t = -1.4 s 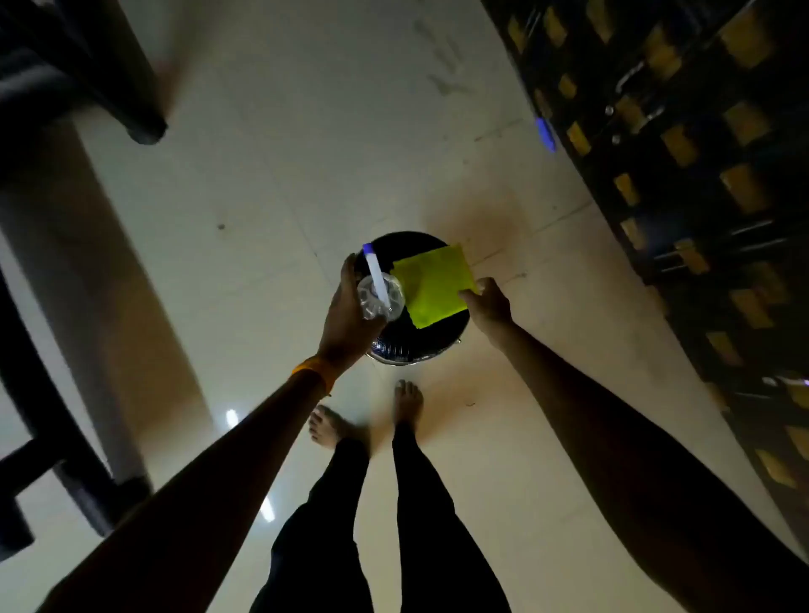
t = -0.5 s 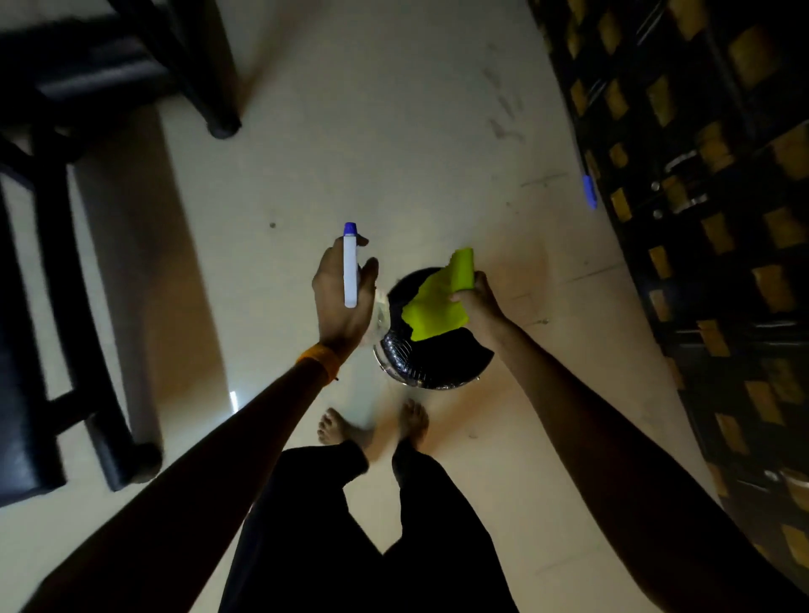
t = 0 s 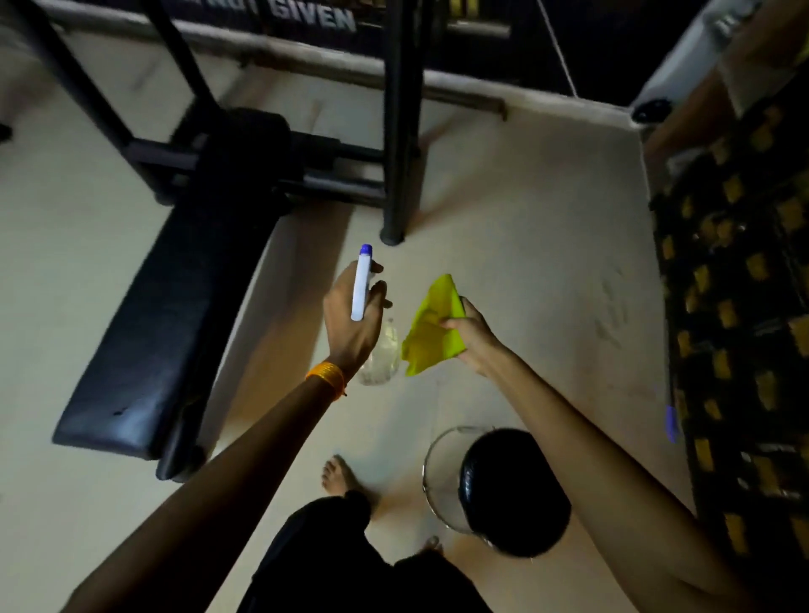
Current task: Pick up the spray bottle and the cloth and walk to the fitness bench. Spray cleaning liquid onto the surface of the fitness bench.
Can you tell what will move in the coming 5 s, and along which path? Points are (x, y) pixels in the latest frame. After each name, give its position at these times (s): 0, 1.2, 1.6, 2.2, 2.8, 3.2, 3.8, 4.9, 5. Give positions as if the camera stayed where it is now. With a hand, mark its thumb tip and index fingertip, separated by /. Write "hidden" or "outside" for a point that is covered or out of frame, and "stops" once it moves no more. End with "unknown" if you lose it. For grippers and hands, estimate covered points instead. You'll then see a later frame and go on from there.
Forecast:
clear spray bottle with white and purple trigger: (372, 326) (132, 212) (147, 233) (182, 265) (208, 358) (217, 366) (222, 344) (229, 305) (217, 297)
lime green cleaning cloth: (435, 329) (172, 178) (164, 219) (165, 213) (160, 236) (160, 236) (160, 236) (164, 219) (168, 222)
left hand: (378, 285)/(381, 272) (100, 184)/(98, 182) (120, 213)/(117, 214) (145, 255)/(144, 254) (155, 364)/(169, 361) (158, 377)/(181, 373) (171, 338)/(189, 341) (186, 285)/(198, 293) (175, 275)/(186, 281)
right hand: (441, 329)/(437, 306) (187, 184)/(172, 176) (187, 213)/(176, 211) (166, 242)/(153, 243) (155, 354)/(121, 355) (156, 355)/(121, 356) (170, 319)/(136, 309) (174, 264)/(152, 258) (178, 246)/(161, 238)

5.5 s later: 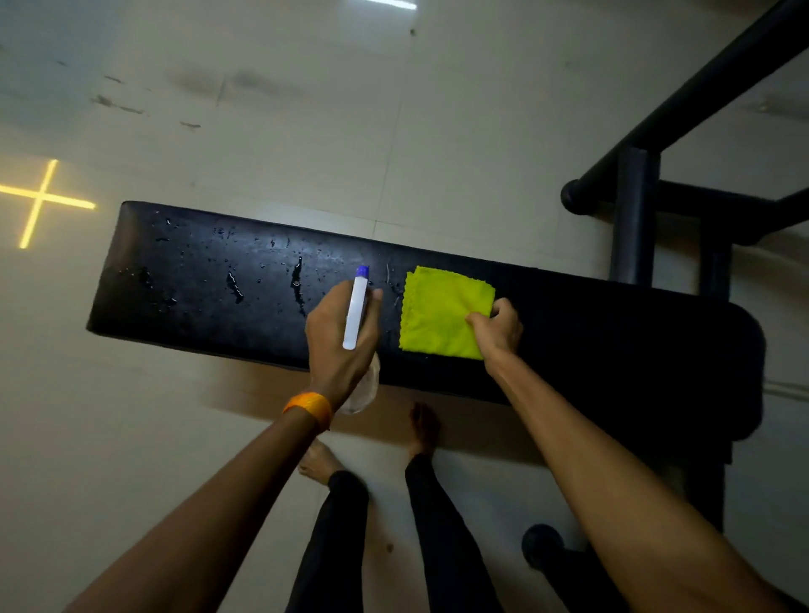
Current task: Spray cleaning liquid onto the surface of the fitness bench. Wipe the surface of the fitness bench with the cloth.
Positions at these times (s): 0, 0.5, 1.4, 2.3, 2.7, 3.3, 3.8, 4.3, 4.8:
clear spray bottle with white and purple trigger: (358, 348) (425, 293) (429, 310) stops
lime green cleaning cloth: (445, 312) (503, 308) (255, 369) (234, 284) (196, 285) (183, 306) (175, 283) (181, 277) (189, 268)
left hand: (373, 288)/(371, 305) (461, 256)/(441, 239) (301, 344)/(302, 354) (152, 264)/(155, 250) (142, 278)/(133, 243) stops
right hand: (471, 316)/(483, 319) (502, 304)/(515, 274) (317, 357)/(296, 346) (248, 293)/(260, 270) (215, 286)/(221, 251) (200, 303)/(213, 270) (195, 276)/(209, 243) (204, 245)/(220, 214) (216, 253)/(241, 228)

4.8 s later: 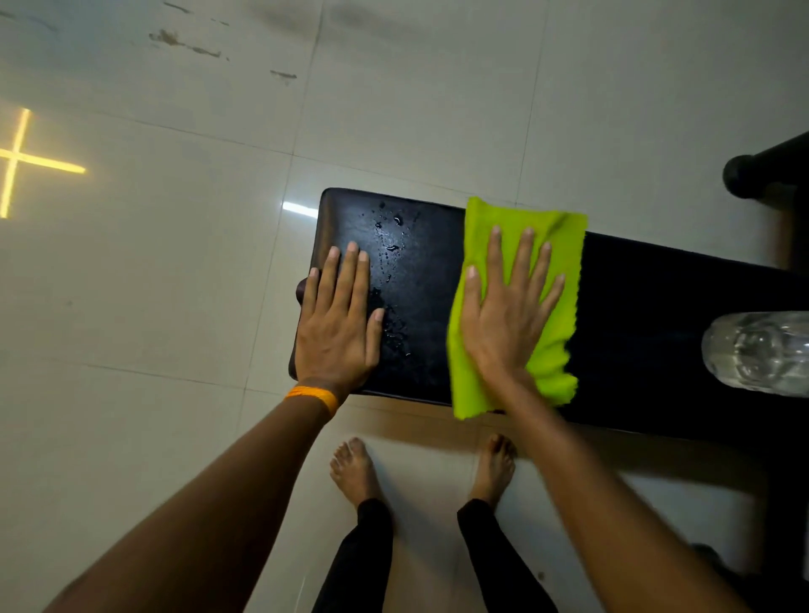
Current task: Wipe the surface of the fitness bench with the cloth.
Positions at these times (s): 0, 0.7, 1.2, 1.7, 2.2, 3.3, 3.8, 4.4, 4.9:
lime green cleaning cloth: (516, 306) (485, 303) (478, 331) (406, 310) (418, 312) (385, 308) (446, 315) (520, 335) (545, 342)
left hand: (376, 306)/(356, 254) (374, 306)/(355, 254) (417, 302)/(389, 249) (441, 277)/(417, 221) (443, 321)/(441, 264) (399, 255)/(360, 209) (489, 281)/(471, 228) (554, 343)/(556, 285) (580, 320)/(578, 274)
right hand: (479, 269)/(508, 232) (455, 276)/(465, 234) (536, 288)/(537, 251) (523, 285)/(548, 245) (515, 287)/(548, 244) (513, 286)/(545, 245) (547, 276)/(563, 234) (600, 320)/(616, 277) (618, 314)/(620, 282)

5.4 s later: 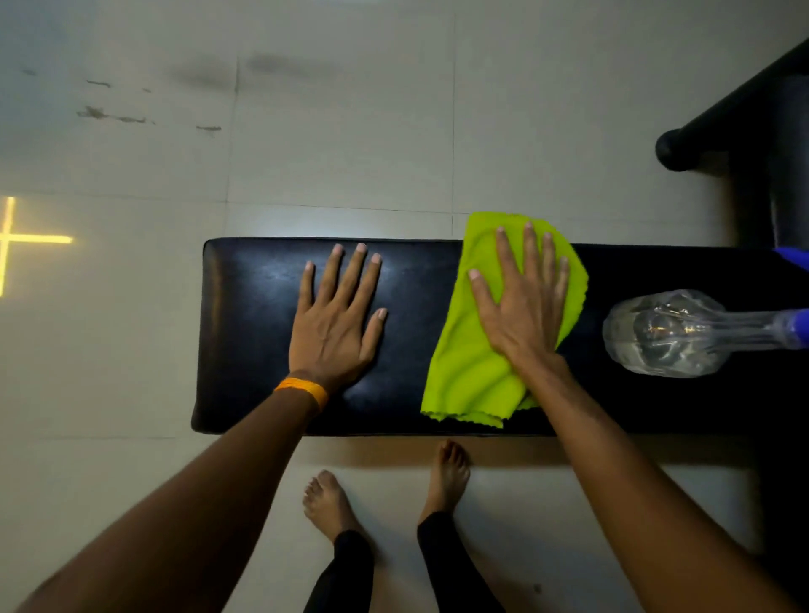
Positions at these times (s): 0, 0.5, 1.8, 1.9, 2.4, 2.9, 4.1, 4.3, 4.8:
lime green cleaning cloth: (503, 319) (522, 332) (541, 349) (543, 347) (506, 358) (407, 377) (433, 354) (438, 350) (539, 338)
left hand: (379, 308)/(370, 258) (379, 308)/(369, 256) (427, 324)/(411, 269) (430, 324)/(414, 269) (429, 326)/(413, 272) (295, 324)/(274, 277) (324, 319)/(316, 273) (354, 305)/(347, 260) (427, 316)/(417, 265)
right hand: (475, 274)/(506, 235) (488, 315)/(519, 272) (513, 328)/(532, 286) (521, 306)/(551, 269) (468, 333)/(497, 292) (384, 350)/(410, 307) (422, 333)/(449, 288) (418, 333)/(433, 283) (521, 310)/(532, 263)

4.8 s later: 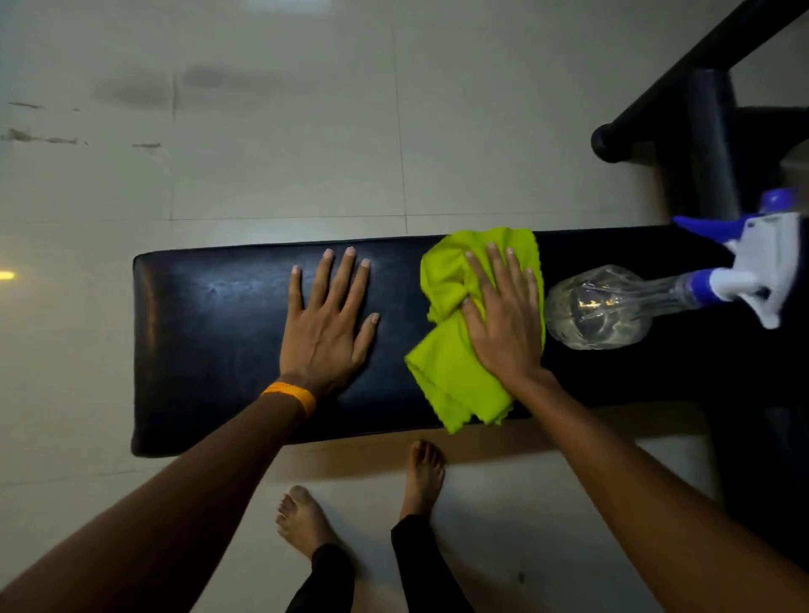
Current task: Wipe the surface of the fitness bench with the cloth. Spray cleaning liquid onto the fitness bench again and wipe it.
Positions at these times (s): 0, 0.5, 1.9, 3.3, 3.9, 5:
clear spray bottle with white and purple trigger: (635, 301) (635, 301) (689, 471) (805, 421) (801, 420) (452, 318)
lime green cleaning cloth: (478, 324) (504, 357) (541, 367) (629, 309) stops
left hand: (373, 314)/(360, 264) (405, 333)/(390, 295) (577, 341)/(551, 298) outside/(799, 279) outside/(799, 282) (354, 385)/(310, 342)
right hand: (465, 299)/(471, 254) (472, 365)/(484, 316) (712, 393)/(720, 428) outside outside (461, 241)/(451, 230)

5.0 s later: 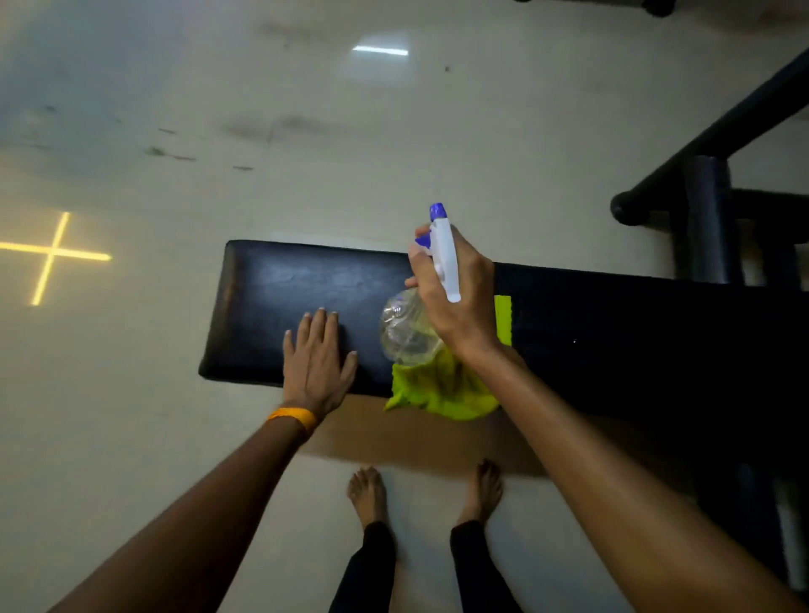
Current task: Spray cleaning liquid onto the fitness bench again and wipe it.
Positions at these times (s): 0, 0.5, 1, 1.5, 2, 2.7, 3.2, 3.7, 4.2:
clear spray bottle with white and purple trigger: (422, 303) (363, 295) (360, 296) (360, 296) (360, 296) (360, 296) hidden hidden hidden
lime green cleaning cloth: (453, 369) (453, 369) (458, 354) (548, 348) (749, 384) outside (787, 370) (754, 360) (799, 353)
left hand: (354, 348)/(330, 315) (321, 371)/(305, 345) (430, 382)/(407, 362) (477, 357)/(467, 347) (626, 363)/(607, 327) (782, 348)/outside (716, 288)/(728, 292) (696, 334)/(702, 296) (688, 333)/(696, 299)
right hand: (416, 244)/(416, 240) (343, 306)/(354, 242) (449, 312)/(455, 297) (619, 329)/(625, 312) outside outside (747, 454)/(752, 454) (726, 353)/(740, 322) (775, 322)/(800, 302)

